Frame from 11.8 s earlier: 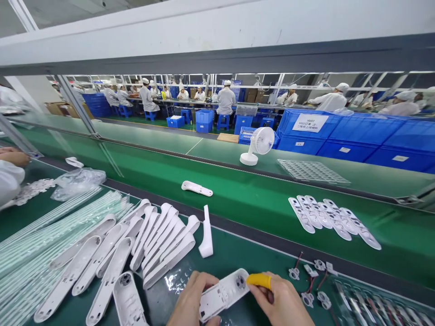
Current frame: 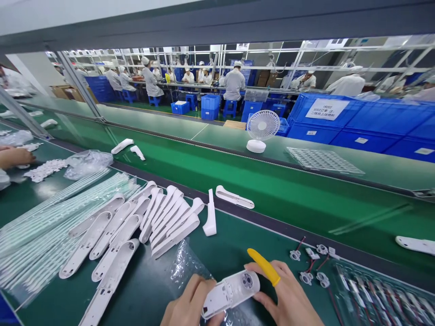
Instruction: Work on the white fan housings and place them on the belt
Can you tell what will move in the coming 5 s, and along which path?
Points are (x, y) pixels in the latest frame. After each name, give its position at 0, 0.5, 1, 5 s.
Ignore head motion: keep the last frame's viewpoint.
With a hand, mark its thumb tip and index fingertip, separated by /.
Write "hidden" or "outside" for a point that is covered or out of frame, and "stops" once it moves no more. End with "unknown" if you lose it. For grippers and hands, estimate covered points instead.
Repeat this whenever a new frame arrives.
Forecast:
white fan housing: (231, 292) (239, 263) (280, 198) outside
white fan housing: (235, 197) (235, 197) (235, 197) (246, 278)
clear plastic sheet of small pads: (188, 272) (203, 290) (198, 280) (233, 324)
right hand: (259, 288)/(247, 268) (267, 261)/(257, 244) (293, 201)/(292, 191) unknown

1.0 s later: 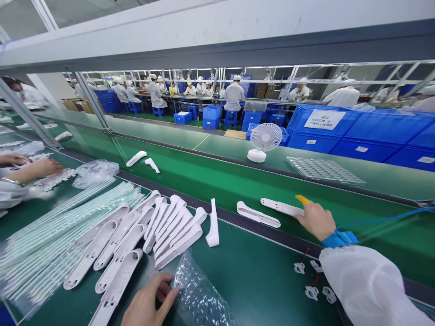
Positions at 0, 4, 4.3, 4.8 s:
white fan housing: (282, 207) (432, 255) stops
white fan housing: (258, 215) (257, 295) (250, 295) (251, 301)
clear plastic sheet of small pads: (200, 294) outside stops
left hand: (178, 281)/(173, 279) (227, 302)/(234, 270) (227, 305)/(234, 277) (226, 311)/(232, 284)

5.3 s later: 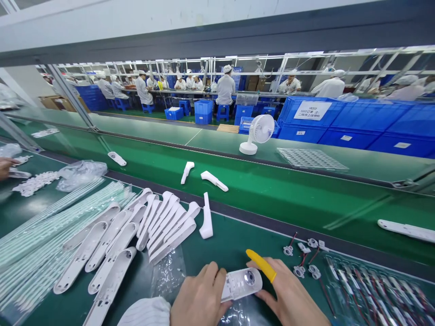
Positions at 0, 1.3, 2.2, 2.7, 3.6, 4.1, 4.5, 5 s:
white fan housing: (239, 284) (319, 217) (319, 217) (319, 217) hidden hidden hidden hidden
white fan housing: (214, 180) (214, 180) (214, 180) (214, 180) (267, 202) (200, 232) (202, 235) (205, 241)
white fan housing: (187, 172) (187, 172) (187, 172) (187, 172) (236, 183) (105, 223) (110, 225) hidden
clear plastic sheet of small pads: (230, 313) (222, 299) (223, 311) (236, 296) (195, 288) (176, 284) stops
left hand: (215, 296)/(225, 271) (216, 298)/(216, 277) (217, 302)/(226, 302) (202, 296)/(215, 295) (234, 202)/(234, 202) (104, 242)/(118, 240) (106, 251)/(115, 247) (196, 249)/(204, 247)
right hand: (260, 286)/(249, 263) (250, 282)/(249, 292) (232, 295)/(231, 301) (249, 252)/(245, 256) (269, 203)/(268, 210) (212, 230)/(215, 232) unknown

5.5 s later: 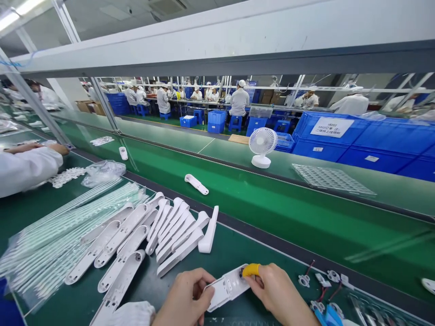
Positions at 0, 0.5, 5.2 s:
white fan housing: (228, 287) (225, 287) outside
right hand: (250, 273)/(255, 289) (255, 269)/(255, 278) (279, 292)/(280, 303)

